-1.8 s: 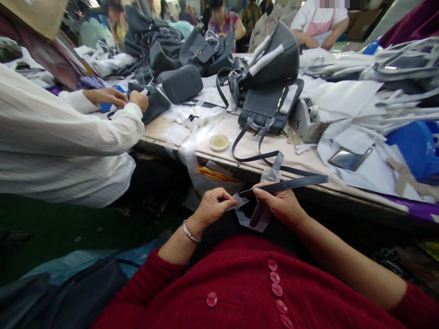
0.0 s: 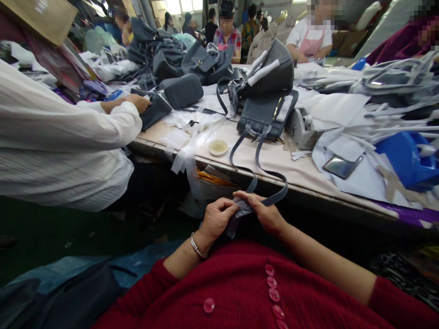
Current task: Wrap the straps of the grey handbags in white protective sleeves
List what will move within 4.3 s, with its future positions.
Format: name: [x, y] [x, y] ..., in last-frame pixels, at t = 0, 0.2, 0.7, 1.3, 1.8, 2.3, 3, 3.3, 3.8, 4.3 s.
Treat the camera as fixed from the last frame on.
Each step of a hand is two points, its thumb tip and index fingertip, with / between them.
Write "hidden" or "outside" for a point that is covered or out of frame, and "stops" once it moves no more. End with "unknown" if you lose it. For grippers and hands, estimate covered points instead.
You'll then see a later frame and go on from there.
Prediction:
translucent white protective sleeve: [240, 209] [240, 205] [236, 202] [239, 176] [245, 160] [253, 154] [251, 151] [256, 147] [252, 132] [244, 143]
left hand: [238, 206]/[238, 209] [236, 208]/[236, 211] [234, 201]/[234, 206] [238, 177]/[238, 179] [244, 160]/[243, 163] [252, 157]/[248, 151] [246, 146]/[246, 148] [248, 147]/[249, 149] [255, 115]/[255, 118] [256, 115]/[252, 116]
right hand: [249, 197]/[237, 195] [256, 188]/[241, 187] [240, 191]/[234, 186] [245, 165]/[235, 171] [256, 155]/[250, 155] [256, 155]/[258, 159] [272, 139]/[271, 142] [279, 138]/[279, 140] [272, 120]/[270, 124] [262, 114]/[261, 119]

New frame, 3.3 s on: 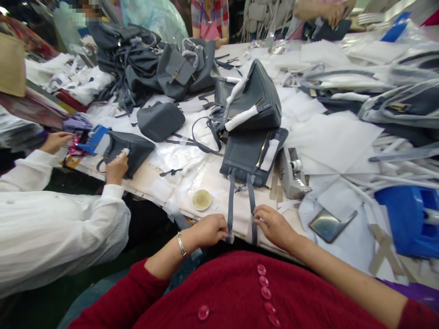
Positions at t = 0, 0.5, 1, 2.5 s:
translucent white protective sleeve: [231, 234] [229, 210] [226, 206] [251, 206]
left hand: [224, 231]/[225, 233] [231, 191]/[232, 192] [239, 167]/[236, 165] [226, 164]/[221, 166]
right hand: [256, 220]/[256, 224] [252, 188]/[251, 190] [244, 169]/[245, 170] [280, 242]/[278, 239]

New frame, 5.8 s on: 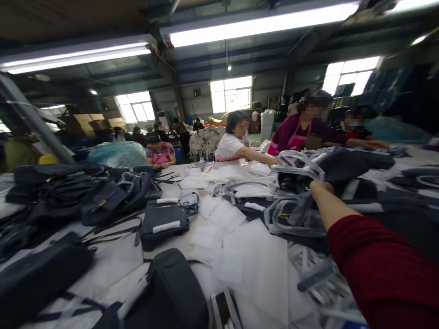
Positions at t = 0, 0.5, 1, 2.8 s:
grey handbag with gold zipper: [165, 294] outside outside [136, 318]

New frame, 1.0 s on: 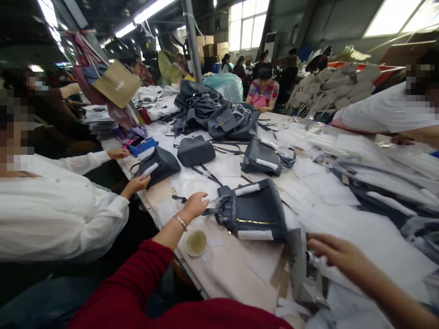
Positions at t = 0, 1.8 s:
grey handbag with gold zipper: [254, 211] [268, 197]
left hand: [208, 200]/[209, 195] [218, 215]/[217, 211]
right hand: [316, 239]/[317, 236] [282, 215]/[292, 210]

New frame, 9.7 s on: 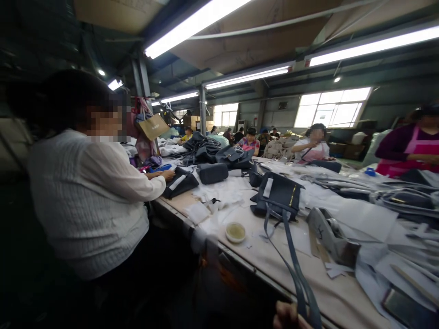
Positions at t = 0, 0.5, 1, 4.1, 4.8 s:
translucent white protective sleeve: hidden hidden hidden outside [250, 320]

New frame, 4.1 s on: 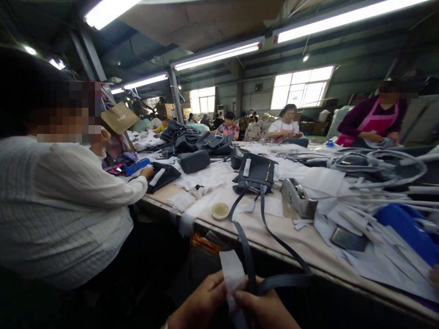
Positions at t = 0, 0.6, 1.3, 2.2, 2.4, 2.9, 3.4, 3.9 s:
translucent white protective sleeve: [233, 281] [232, 276] [244, 288] [238, 287] [240, 289] [239, 293] [246, 299] [247, 301]
left hand: [230, 285]/[244, 284] [229, 254]/[231, 259] [244, 268]/[245, 268] [240, 271]/[242, 274] [237, 267]/[239, 268] [239, 275]/[234, 278] [239, 272]/[239, 273] [242, 277]/[238, 280]
right hand: [237, 293]/[237, 291] [243, 290]/[241, 291] [242, 268]/[246, 276] [279, 238]/[270, 242] [277, 240]/[268, 242] [271, 243]/[264, 250] [274, 240]/[265, 247] unknown

